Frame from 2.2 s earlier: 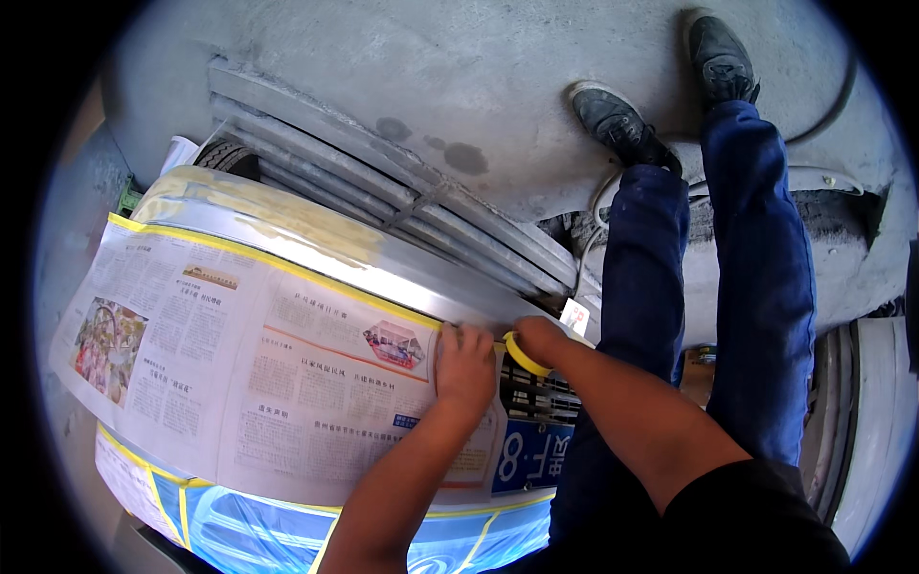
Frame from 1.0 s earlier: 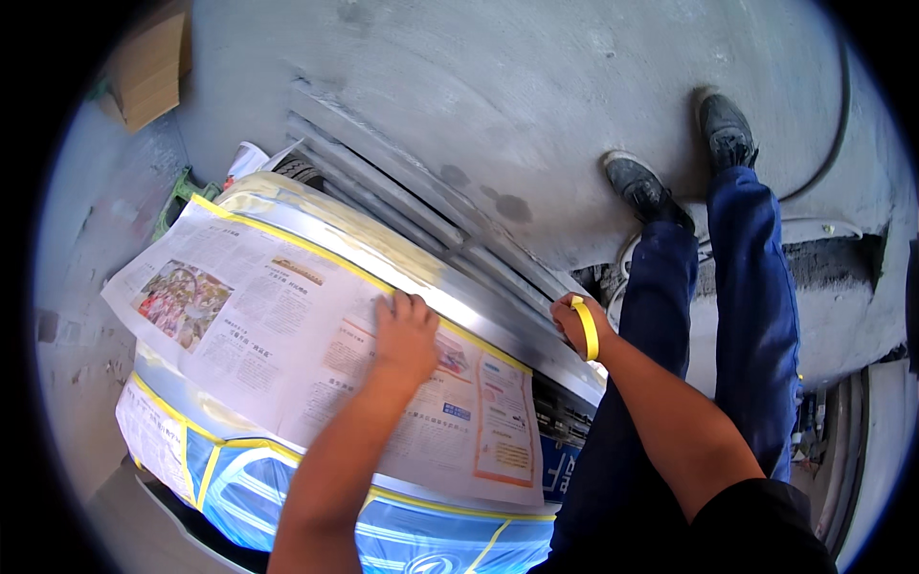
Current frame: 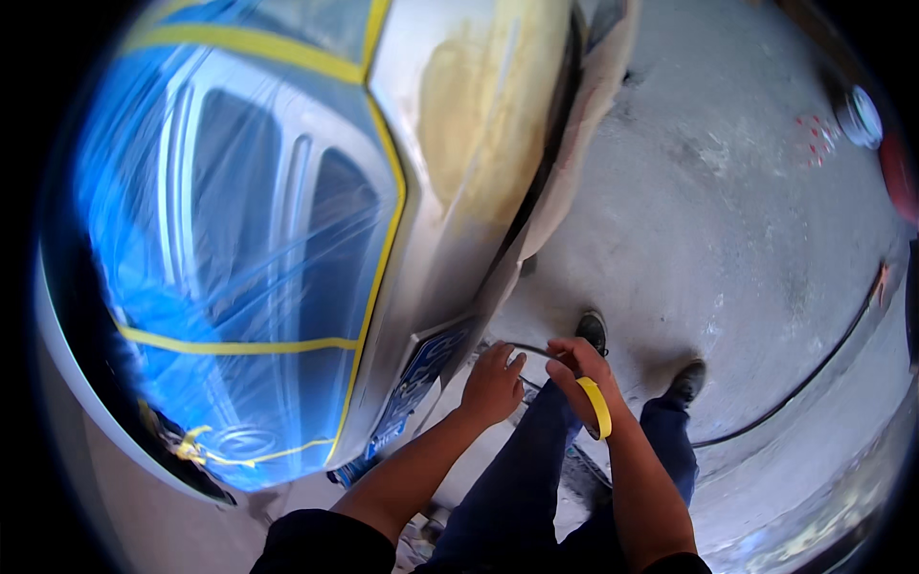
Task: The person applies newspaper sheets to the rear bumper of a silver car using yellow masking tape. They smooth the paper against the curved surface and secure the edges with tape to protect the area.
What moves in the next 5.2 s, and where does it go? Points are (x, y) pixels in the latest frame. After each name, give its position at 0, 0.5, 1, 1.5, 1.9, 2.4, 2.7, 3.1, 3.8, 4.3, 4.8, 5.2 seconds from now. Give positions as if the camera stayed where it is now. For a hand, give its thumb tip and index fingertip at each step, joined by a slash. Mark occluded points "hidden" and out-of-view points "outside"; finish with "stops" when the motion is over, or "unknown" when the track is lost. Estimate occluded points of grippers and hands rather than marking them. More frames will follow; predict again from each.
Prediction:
yellow masking tape roll: (595, 408) (558, 400) (516, 375) (506, 362) (509, 360) (520, 347) (540, 348) (570, 367) (601, 371) (609, 369) (541, 366) (541, 345)
large newspaper sheet: (553, 194) (498, 254) (484, 292) (489, 280) (491, 272) (512, 263) (527, 242) (543, 260) (567, 268) (570, 265) (565, 278) (565, 278)
small newspaper piece with orange box: hidden hidden hidden hidden hidden hidden (414, 399) (420, 400) (423, 396) (423, 395) (423, 401) (445, 373)
left hand: (515, 383)/(516, 359) (451, 367)/(410, 357) (444, 348)/(434, 349) (435, 345)/(427, 348) (437, 341)/(429, 343) (434, 342)/(426, 346) (436, 341)/(427, 345) (431, 341)/(425, 344) (428, 341)/(423, 343) (431, 340)/(424, 342) (446, 345)/(436, 347) (446, 383)/(423, 380)
right hand: (552, 368)/(553, 349) (498, 373)/(468, 338) (472, 338)/(448, 334) (467, 330)/(449, 334) (475, 329)/(451, 333) (478, 317)/(459, 316) (505, 316)/(480, 319) (536, 337)/(517, 337) (573, 342)/(555, 340) (578, 340)/(554, 336) (487, 342)/(463, 312) (469, 333)/(471, 323)

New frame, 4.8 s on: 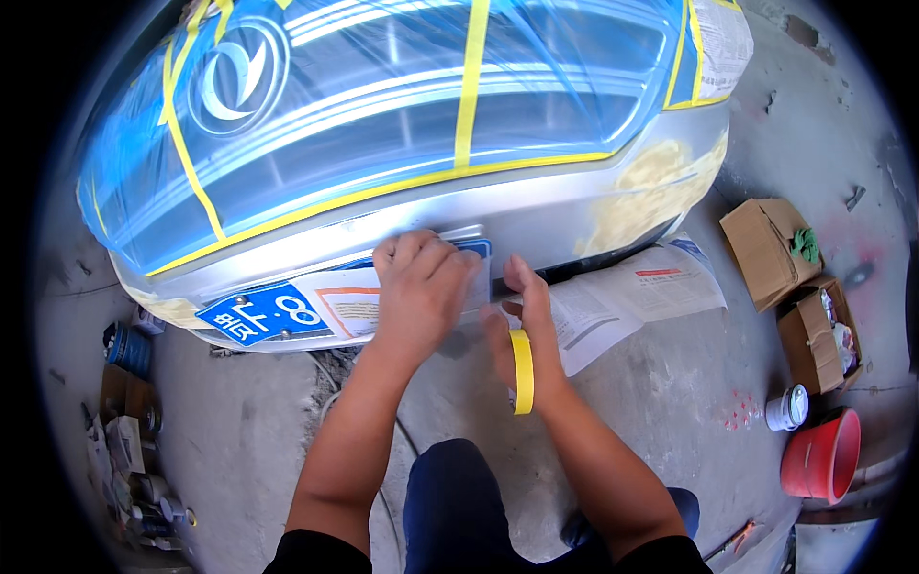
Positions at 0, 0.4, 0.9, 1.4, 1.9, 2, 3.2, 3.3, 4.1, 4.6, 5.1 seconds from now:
yellow masking tape roll: (518, 372) (549, 343) (529, 330) (525, 337) (506, 327) (506, 326) (508, 311) (510, 309) (427, 344) (437, 313) (504, 289)
small newspaper piece with orange box: (373, 301) (431, 299) (399, 298) (400, 299) (400, 297) stops
left hand: (469, 272)/(471, 259) (421, 307)/(419, 273) (310, 298)/(302, 285) (323, 311)/(320, 294) (318, 293)/(313, 291) (318, 290)/(313, 291) (378, 274)/(318, 285) stops
right hand: (490, 310)/(514, 262) (500, 281)/(499, 281) (492, 265)/(500, 250) (488, 275)/(483, 255) (484, 261)/(487, 249) (484, 261)/(489, 252) (478, 250)/(502, 257) (479, 250)/(501, 257) (405, 290)/(411, 266) (424, 271)/(429, 263) (482, 250)/(507, 248)

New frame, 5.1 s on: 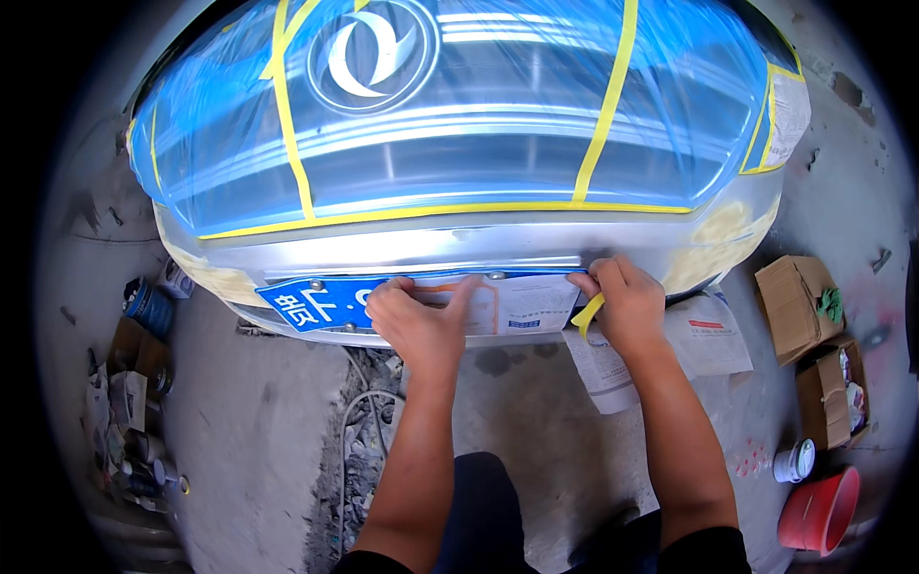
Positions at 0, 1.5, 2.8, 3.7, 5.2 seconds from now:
yellow masking tape roll: (589, 317) (477, 330) (535, 291) (530, 292) hidden
left hand: (467, 282)/(408, 285) (412, 306)/(411, 307) (384, 280)/(373, 282) (471, 311)/(455, 275) (491, 312)/(500, 276)
right hand: (574, 278)/(597, 279) (467, 344)/(480, 331) (517, 281)/(541, 291) (513, 281)/(544, 298) (556, 290)/(575, 296)

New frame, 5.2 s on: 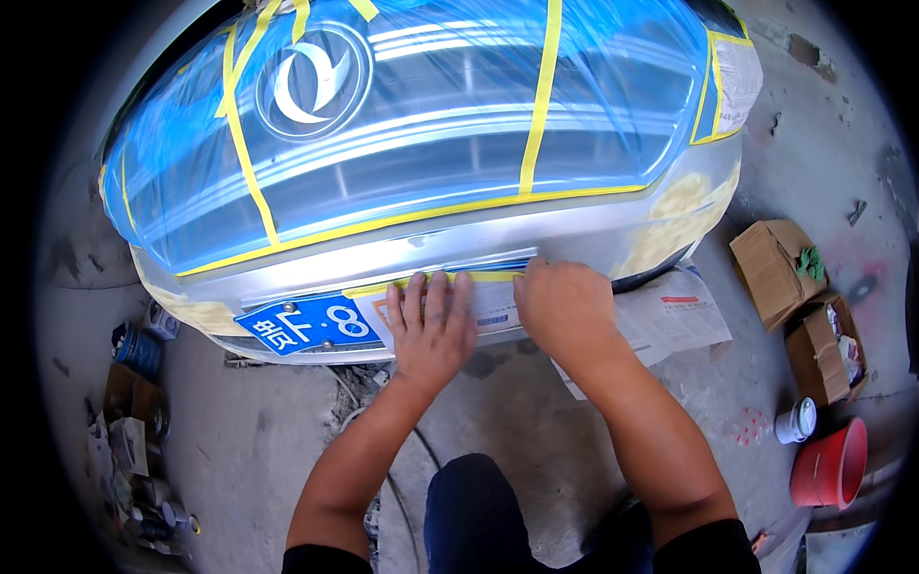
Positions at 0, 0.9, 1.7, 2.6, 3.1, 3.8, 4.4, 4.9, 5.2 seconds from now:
yellow masking tape roll: hidden hidden hidden hidden (537, 326) (524, 319) (545, 299) (572, 290) (571, 289)
left hand: (461, 313)/(463, 276) (464, 309)/(468, 271) (506, 300)/(529, 263) (445, 329)/(458, 282) (448, 317)/(463, 265) (454, 327)/(449, 311) (450, 283)/(447, 294) (441, 268)/(435, 280) (438, 270)/(426, 283)
right hand: (518, 283)/(539, 286) (546, 285)/(568, 277) (549, 274)/(552, 270) (544, 319)/(550, 311) (543, 293)/(537, 292) (524, 336)/(513, 309) (511, 283)/(523, 281) (538, 262)/(559, 262) (538, 262)/(555, 258)

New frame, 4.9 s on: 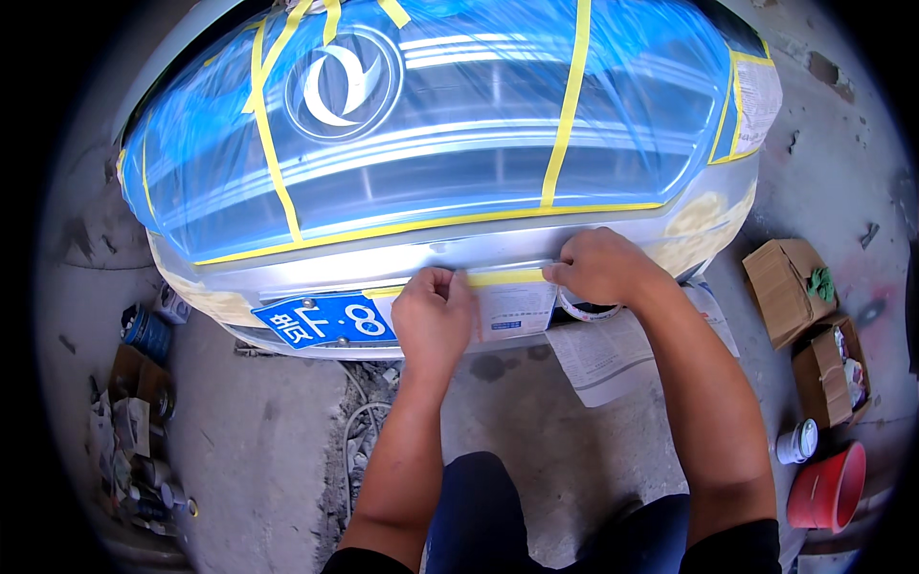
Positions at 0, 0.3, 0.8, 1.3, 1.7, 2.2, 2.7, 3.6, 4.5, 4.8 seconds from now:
yellow masking tape roll: (586, 301) (584, 301) (584, 303) (583, 302) (581, 302) (580, 304) (580, 298) (587, 313) (548, 348) (538, 375)
left hand: (460, 274)/(453, 284) (456, 275)/(444, 287) (458, 297)/(463, 276) (487, 294)/(490, 271) (441, 329)/(452, 290) (479, 323)/(494, 280) (485, 319)/(514, 275) (520, 295)/(556, 272) (512, 299)/(549, 274) (504, 299)/(542, 274)
right hand: (554, 273)/(574, 273) (554, 272)/(571, 269) (550, 270)/(571, 274) (548, 271)/(571, 275) (549, 272)/(567, 274) (546, 271)/(565, 274) (557, 271)/(572, 273) (587, 283)/(571, 294) (549, 331)/(538, 308) (537, 357)/(528, 345)

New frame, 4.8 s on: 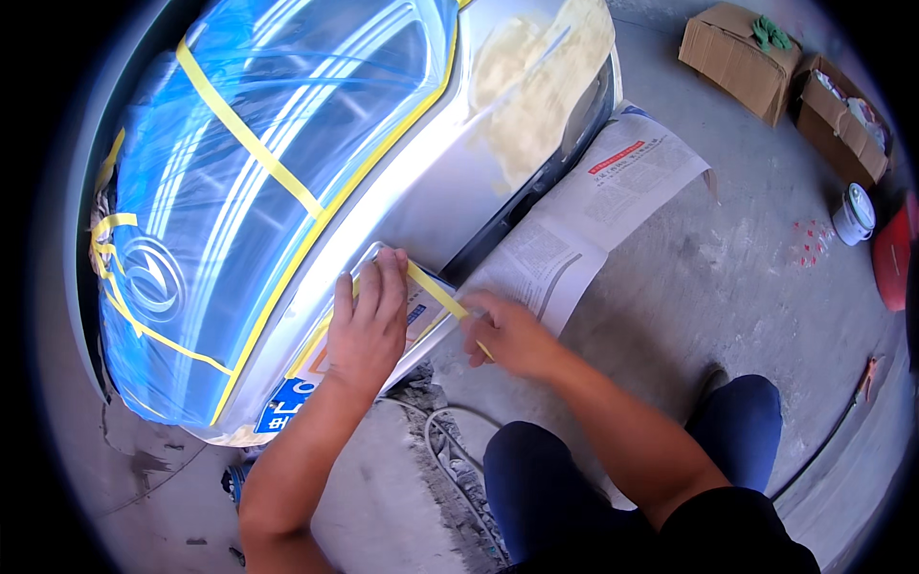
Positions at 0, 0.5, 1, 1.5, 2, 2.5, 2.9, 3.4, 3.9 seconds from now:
yellow masking tape roll: (481, 339) (477, 329) hidden hidden hidden hidden hidden (494, 409) (491, 412)
left hand: (388, 300)/(396, 256) (407, 310)/(419, 267) (426, 319)/(441, 280) (424, 320)/(443, 283) (448, 302)/(449, 290) (382, 272)/(382, 256) (389, 263)/(374, 259) (354, 308)/(335, 330) (318, 348)/(311, 369)
right hand: (462, 326)/(456, 315) (449, 297)/(458, 307) (450, 307)/(462, 312) (452, 373)/(461, 373) (466, 385)/(474, 385) (468, 390)/(473, 390) (466, 389)/(464, 385) (480, 388)/(471, 384) (483, 401)/(475, 397)

